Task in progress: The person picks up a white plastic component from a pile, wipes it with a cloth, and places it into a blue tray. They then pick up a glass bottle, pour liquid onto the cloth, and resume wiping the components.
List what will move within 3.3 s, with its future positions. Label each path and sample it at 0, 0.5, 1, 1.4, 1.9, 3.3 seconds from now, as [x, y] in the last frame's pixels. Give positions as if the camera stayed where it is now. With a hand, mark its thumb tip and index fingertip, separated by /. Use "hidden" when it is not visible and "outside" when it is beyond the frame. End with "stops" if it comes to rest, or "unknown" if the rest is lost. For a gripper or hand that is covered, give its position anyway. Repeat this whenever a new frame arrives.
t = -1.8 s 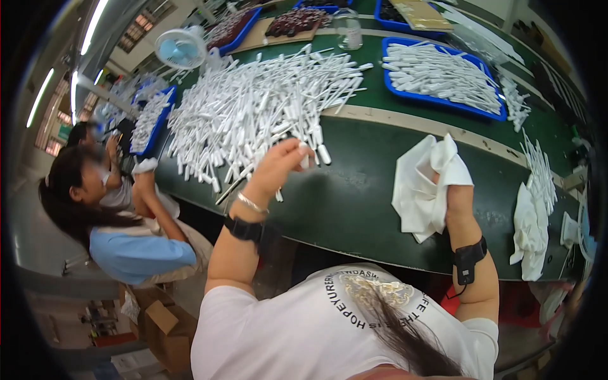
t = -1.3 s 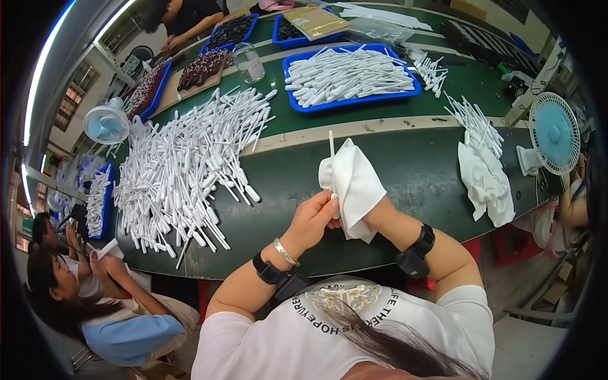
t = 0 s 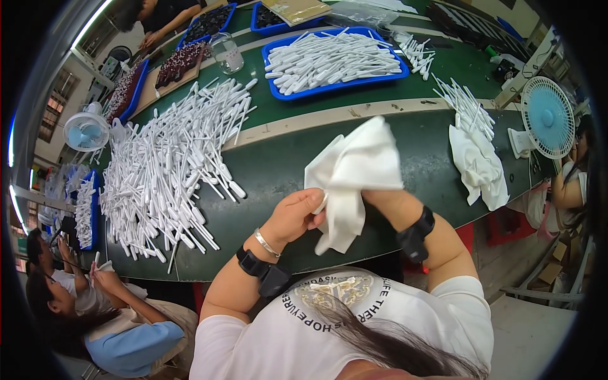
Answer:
white wiping cloth: [351, 176] [340, 185] [336, 189] [332, 189] [343, 181] [344, 183]
white plastic stick component: [339, 179] [330, 158] [285, 181] [299, 188] [315, 169] hidden
left hand: [316, 191]/[328, 201] [321, 190]/[331, 199] [254, 170]/[263, 171] [278, 174]/[287, 179] [279, 177]/[283, 176] [206, 195]/[207, 191]
right hand: [350, 162]/[345, 144] [330, 187]/[325, 162] [323, 197]/[310, 177] [315, 203]/[304, 180] [338, 163]/[335, 148] [345, 152]/[340, 138]

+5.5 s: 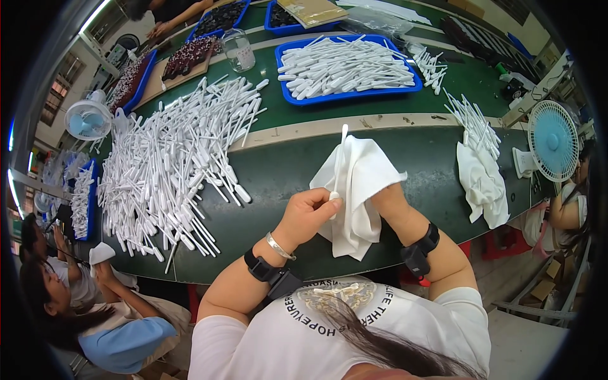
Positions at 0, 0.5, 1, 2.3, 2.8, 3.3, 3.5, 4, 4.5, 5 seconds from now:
white wiping cloth: [357, 190] [356, 197] [353, 202] [356, 199] [355, 200] [352, 209] [357, 209] [381, 170] [368, 183] [362, 187]
white plastic stick component: [339, 164] [347, 170] [353, 168] [344, 158] [309, 179] [316, 200] [322, 194] [348, 126] [353, 47] hidden
left hand: [336, 202]/[333, 212] [341, 211]/[337, 204] [334, 195]/[348, 203] [323, 196]/[327, 190] [275, 170]/[278, 169] [292, 195]/[294, 192] [296, 191]/[298, 188] [314, 116]/[315, 114] [340, 38]/[337, 37] [238, 130]/[243, 128]
right hand: [354, 175]/[353, 152] [343, 192]/[341, 173] [344, 191]/[341, 179] [345, 197]/[342, 172] [347, 192]/[343, 164] [342, 213]/[326, 199] [343, 196]/[330, 181] [397, 138]/[391, 125] [374, 152]/[366, 146] [379, 144]/[366, 135]

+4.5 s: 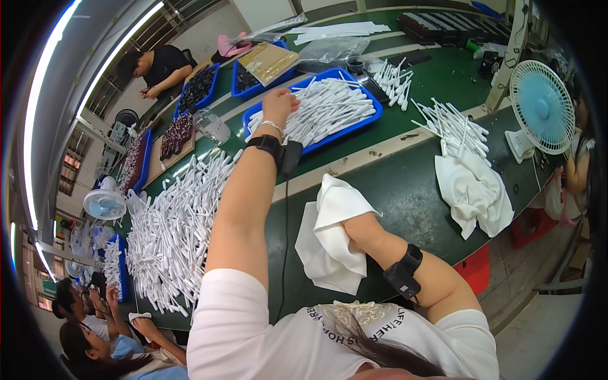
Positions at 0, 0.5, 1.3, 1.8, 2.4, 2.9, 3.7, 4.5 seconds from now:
white wiping cloth: [332, 233] [336, 233] [340, 234] [340, 235] [339, 239] [318, 250] [317, 266] [318, 251]
white plastic stick component: hidden hidden [195, 283] [197, 302] [212, 293] [281, 223] [311, 225] [296, 228]
left hand: [290, 91]/[289, 89] [211, 213]/[217, 209] [206, 291]/[203, 297] [201, 310]/[204, 306] [214, 299]/[222, 297] [287, 247]/[295, 247] [307, 257]/[318, 256] [303, 251]/[315, 250]
right hand: [331, 203]/[324, 199] [339, 192]/[329, 183] [338, 198]/[331, 187] [341, 201]/[333, 190] [337, 206]/[331, 196] [316, 223]/[308, 208] [303, 246]/[293, 233] [311, 247]/[302, 231]

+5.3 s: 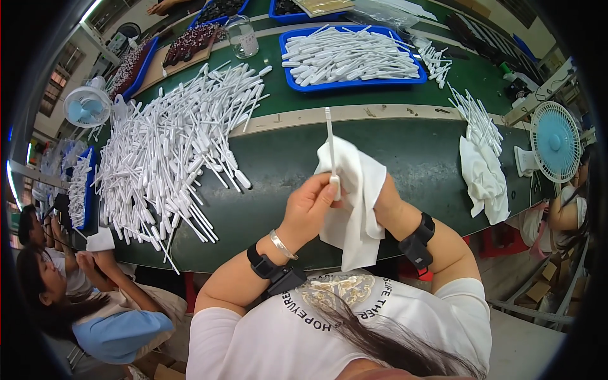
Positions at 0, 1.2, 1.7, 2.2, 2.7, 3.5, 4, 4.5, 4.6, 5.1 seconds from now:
white wiping cloth: [354, 197] [345, 203] [356, 198] [351, 204] [363, 211] [363, 195] [362, 200] [363, 204] [364, 201] [368, 199]
white plastic stick component: [333, 155] [315, 183] [308, 181] [307, 177] [323, 182] [344, 43] hidden hidden hidden hidden
white plastic stick component: [167, 254] [167, 254] hidden hidden hidden hidden hidden [167, 246] [167, 245] [170, 225]
left hand: [337, 190]/[345, 184] [293, 172]/[298, 173] [286, 174]/[290, 174] [277, 171]/[281, 169] [294, 174]/[302, 175] [335, 31]/[337, 30] [207, 127]/[207, 130] [154, 241]/[156, 233] [156, 240]/[159, 231] [158, 235]/[154, 228]
right hand: [351, 169]/[335, 163] [338, 193]/[326, 182] [341, 193]/[328, 184] [342, 170]/[335, 170] [365, 165]/[349, 153] [358, 167]/[352, 156] [374, 151]/[360, 153] [380, 152]/[373, 166] [381, 153]/[371, 164] [383, 151]/[369, 150]

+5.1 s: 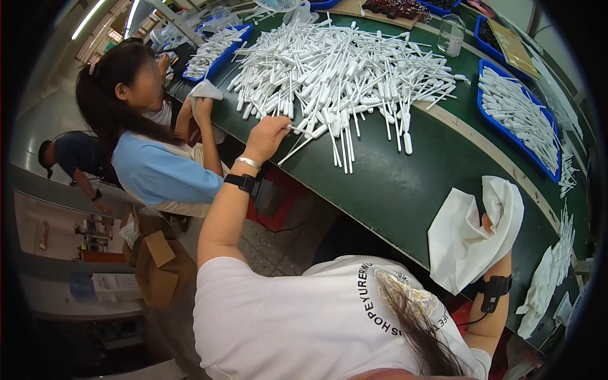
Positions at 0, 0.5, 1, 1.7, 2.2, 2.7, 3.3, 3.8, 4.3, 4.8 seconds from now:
white wiping cloth: [472, 236] [474, 236] [483, 238] [484, 224] [476, 229] [468, 233] [475, 227] [494, 228] [470, 228] [461, 224]
white plastic stick component: [303, 131] [334, 119] [513, 186] [499, 183] [500, 187] [502, 201] [509, 205] [504, 207] [507, 204] [483, 175]
left hand: [285, 131]/[288, 123] [323, 119]/[336, 117] [501, 200]/[504, 211] [478, 200]/[483, 207] [479, 207]/[481, 210] [468, 218]/[477, 209] [472, 205]/[483, 197] [474, 192]/[474, 205] [477, 207]/[475, 219] [473, 157]/[471, 167]
right hand: [507, 208]/[499, 199] [500, 217]/[493, 233] [520, 203]/[515, 192] [517, 199]/[507, 185] [499, 204]/[491, 191] [486, 205]/[490, 190] [505, 199]/[508, 188] [532, 219]/[536, 197] [484, 207]/[484, 193] [478, 214]/[470, 204]

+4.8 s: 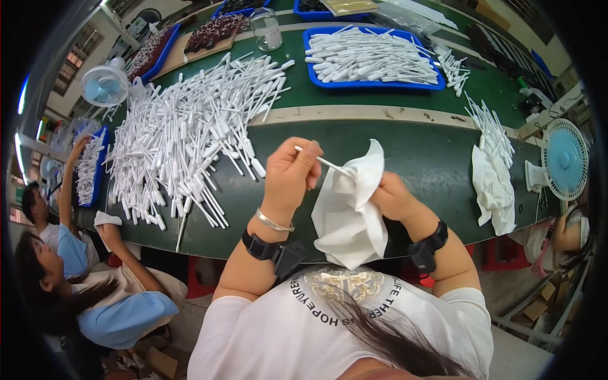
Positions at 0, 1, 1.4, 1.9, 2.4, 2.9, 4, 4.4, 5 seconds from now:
white wiping cloth: [351, 207] [354, 201] [366, 194] [375, 189] [366, 193] [372, 196] [359, 205] [365, 201] [365, 207]
white plastic stick component: [325, 162] [340, 174] [349, 172] [370, 38] hidden hidden hidden hidden hidden
white plastic stick component: [183, 227] [183, 227] [183, 227] [183, 227] [182, 227] [181, 227] [344, 158] [366, 158] [357, 160]
left hand: [314, 146]/[319, 155] [326, 165]/[328, 166] [325, 181]/[326, 176] [371, 41]/[363, 42] [334, 44]/[330, 40] [179, 230]/[176, 225] [311, 173]/[317, 168] [350, 185]/[350, 186] [345, 181]/[354, 185]
right hand: [362, 186]/[348, 183] [370, 155]/[357, 153] [389, 146]/[374, 142] [396, 139]/[381, 137] [384, 145]/[369, 145] [385, 143]/[369, 144] [377, 151]/[362, 148] [385, 150]/[370, 145] [369, 174]/[361, 165]

